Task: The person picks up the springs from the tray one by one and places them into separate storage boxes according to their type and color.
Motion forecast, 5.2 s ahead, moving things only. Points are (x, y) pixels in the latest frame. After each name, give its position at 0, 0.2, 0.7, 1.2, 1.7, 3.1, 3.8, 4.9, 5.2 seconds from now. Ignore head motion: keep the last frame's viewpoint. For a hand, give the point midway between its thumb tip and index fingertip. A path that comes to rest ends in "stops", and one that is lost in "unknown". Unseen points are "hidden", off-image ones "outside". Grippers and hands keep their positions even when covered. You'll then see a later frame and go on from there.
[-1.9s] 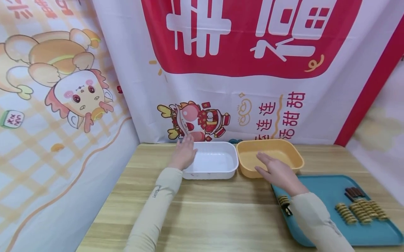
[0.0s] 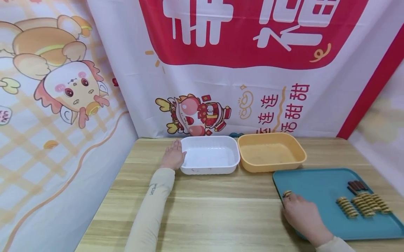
teal tray: (336, 202) (336, 202) (327, 205) (293, 207) (269, 206) (244, 208) stops
yellow spring: (364, 206) (364, 206) (354, 208) (320, 210) (291, 211) (266, 211) (266, 211) (264, 213) (263, 213)
yellow spring: (288, 195) (288, 195) (281, 197) (254, 195) (224, 199) (201, 204) stops
yellow spring: (347, 207) (347, 207) (343, 209) (309, 211) (274, 212) (196, 222) stops
right hand: (283, 206) (286, 211) (274, 213) (240, 211) (215, 213) (207, 208) (259, 211) stops

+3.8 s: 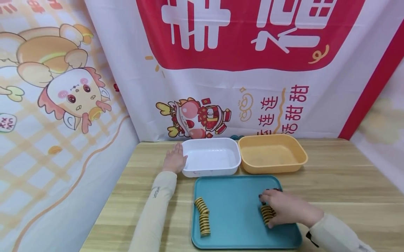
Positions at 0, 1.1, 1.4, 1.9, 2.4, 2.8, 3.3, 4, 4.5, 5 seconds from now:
yellow spring: (267, 214) (264, 216) (264, 215) (264, 216) (264, 216) (264, 217) (263, 216) (245, 185) (243, 161) (247, 142)
right hand: (260, 213) (259, 216) (259, 216) (259, 217) (260, 218) (261, 217) (259, 217) (237, 187) (238, 160) (244, 141)

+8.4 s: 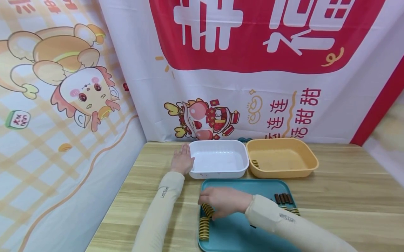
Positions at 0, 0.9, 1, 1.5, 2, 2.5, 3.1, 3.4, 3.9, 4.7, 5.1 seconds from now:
yellow spring: (208, 209) (207, 210) (207, 210) (207, 210) (209, 210) (211, 210) (212, 212) (212, 209) (217, 200) (224, 182) (229, 173)
right hand: (202, 211) (202, 211) (202, 210) (205, 209) (206, 206) (208, 208) (208, 208) (209, 208) (211, 199) (218, 181) (223, 172)

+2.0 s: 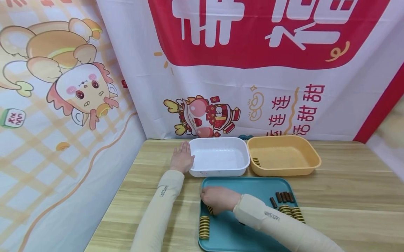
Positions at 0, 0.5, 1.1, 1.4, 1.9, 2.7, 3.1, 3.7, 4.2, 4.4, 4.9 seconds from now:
yellow spring: (210, 209) (211, 208) (213, 210) (212, 208) (218, 198) (224, 181) (229, 172) (234, 165) (241, 159) (245, 156) (256, 152)
right hand: (206, 205) (208, 206) (208, 207) (209, 207) (211, 198) (218, 180) (224, 171) (228, 164) (236, 158) (239, 155) (251, 151)

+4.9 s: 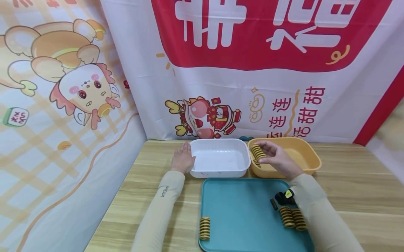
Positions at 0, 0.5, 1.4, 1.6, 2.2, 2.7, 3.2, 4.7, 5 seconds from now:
yellow spring: (258, 153) (270, 149) (268, 161) (265, 162) stops
right hand: (252, 152) (263, 149) (261, 163) (260, 164) (258, 165) (257, 161) (218, 179) (204, 226) (206, 223)

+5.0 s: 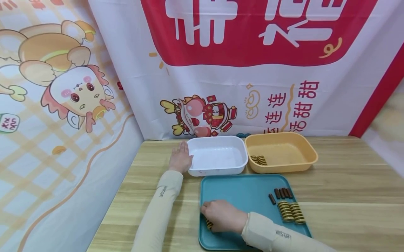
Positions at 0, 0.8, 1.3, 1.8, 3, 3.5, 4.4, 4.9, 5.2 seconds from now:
yellow spring: (208, 223) (209, 224) (209, 224) (213, 214) (231, 184) (241, 177) (264, 162) (269, 149) (271, 155)
right hand: (205, 222) (204, 225) (201, 227) (206, 217) (224, 184) (234, 176) (257, 159) (261, 151) (264, 157)

